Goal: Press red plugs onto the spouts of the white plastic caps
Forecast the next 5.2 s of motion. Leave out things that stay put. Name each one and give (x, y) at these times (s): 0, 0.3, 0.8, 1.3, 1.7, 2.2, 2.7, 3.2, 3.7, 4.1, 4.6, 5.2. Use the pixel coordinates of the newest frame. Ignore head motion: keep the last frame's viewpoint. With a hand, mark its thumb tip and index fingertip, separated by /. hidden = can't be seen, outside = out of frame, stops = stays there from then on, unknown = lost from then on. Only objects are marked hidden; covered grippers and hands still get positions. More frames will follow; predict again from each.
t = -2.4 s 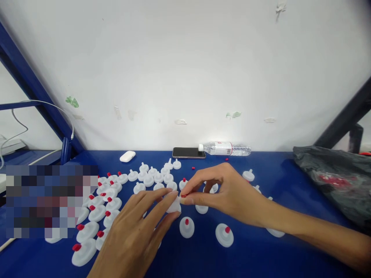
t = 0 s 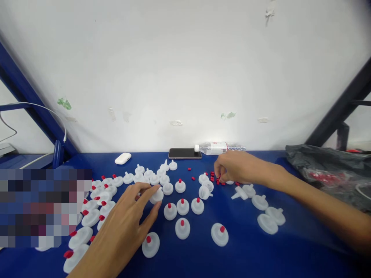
white plastic spout cap: (157, 195) (157, 196) (158, 199) (166, 210) (170, 215) (187, 180) (191, 185) (191, 195) stops
small red plug: hidden hidden hidden (178, 203) (180, 218) (194, 184) (193, 187) stops
white plastic spout cap: (168, 188) (168, 188) (168, 188) (168, 188) (168, 188) (168, 188) (168, 188) (165, 201) (164, 206) (163, 198) (166, 205) (168, 200)
small red plug: hidden hidden hidden hidden hidden hidden hidden hidden hidden (187, 177) (177, 200) (173, 209)
left hand: (158, 200)/(160, 186) (158, 200)/(160, 186) (162, 204)/(163, 187) (165, 215)/(170, 198) (160, 219)/(170, 200) (159, 210)/(167, 181) (164, 215)/(175, 187) (158, 206)/(169, 191) (161, 208)/(172, 199) (162, 203)/(167, 189) (168, 211)/(173, 192) (178, 218)/(170, 188)
right hand: (227, 179)/(222, 181) (225, 182)/(221, 187) (200, 167)/(195, 167) (176, 213)/(173, 208) (180, 239)/(162, 198) (188, 191)/(176, 179) (186, 180)/(187, 181) (192, 176)/(189, 180) (196, 181)/(193, 185) (186, 179)/(182, 180) (175, 205)/(173, 203) (172, 218)/(164, 181)

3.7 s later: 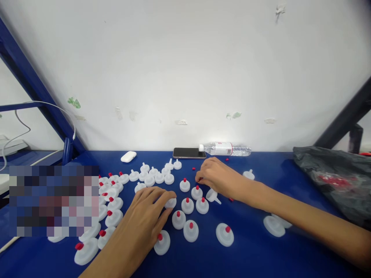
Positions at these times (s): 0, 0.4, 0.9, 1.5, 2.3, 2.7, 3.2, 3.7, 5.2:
white plastic spout cap: (170, 203) (169, 195) (173, 201) (176, 196) (183, 214) (179, 196) (196, 174) (196, 179) (196, 179)
small red plug: hidden (193, 175) (183, 197) (181, 205) (189, 225) (185, 195) (196, 168) (197, 173) (197, 173)
white plastic spout cap: (208, 178) (208, 178) (208, 178) (208, 178) (208, 178) (208, 178) (208, 178) (207, 177) (169, 197)
left hand: (166, 205)/(177, 196) (168, 200)/(172, 187) (174, 208)/(179, 189) (185, 215)/(177, 185) (201, 231)/(189, 201) (173, 198)/(169, 179) (167, 201)/(171, 195) (166, 203)/(173, 195) (170, 202)/(168, 190)
right hand: (201, 180)/(198, 184) (192, 177)/(188, 178) (182, 202)/(180, 199) (180, 215)/(172, 178) (186, 240)/(162, 221) (184, 201)/(178, 195) (196, 169)/(193, 171) (207, 172)/(208, 176) (209, 167)/(200, 166)

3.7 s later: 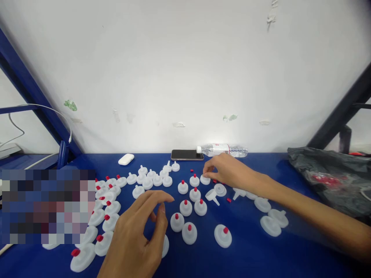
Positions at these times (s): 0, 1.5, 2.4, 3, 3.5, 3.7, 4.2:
white plastic spout cap: (205, 179) (167, 200) (174, 208) (197, 174) (202, 162) (201, 163) (204, 174)
small red plug: hidden hidden (188, 203) (199, 180) hidden hidden hidden
left hand: (164, 206)/(171, 197) (169, 205)/(166, 192) (173, 211)/(177, 199) (162, 209)/(170, 194) (154, 207)/(154, 167) (153, 208)/(152, 166) (144, 196)/(158, 172)
right hand: (205, 174)/(206, 178) (206, 169)/(198, 168) (188, 220)/(185, 199) (193, 190)/(183, 173) (195, 169)/(190, 160) (195, 167)/(192, 162) (198, 173)/(201, 172)

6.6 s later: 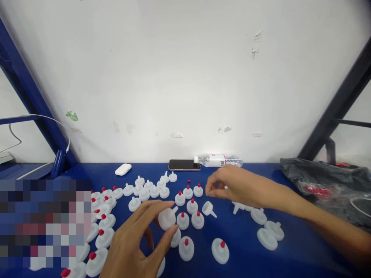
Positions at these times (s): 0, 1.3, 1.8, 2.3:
white plastic spout cap: (168, 219) hidden (173, 227) (174, 231)
small red plug: hidden (177, 225) (172, 225) (175, 239)

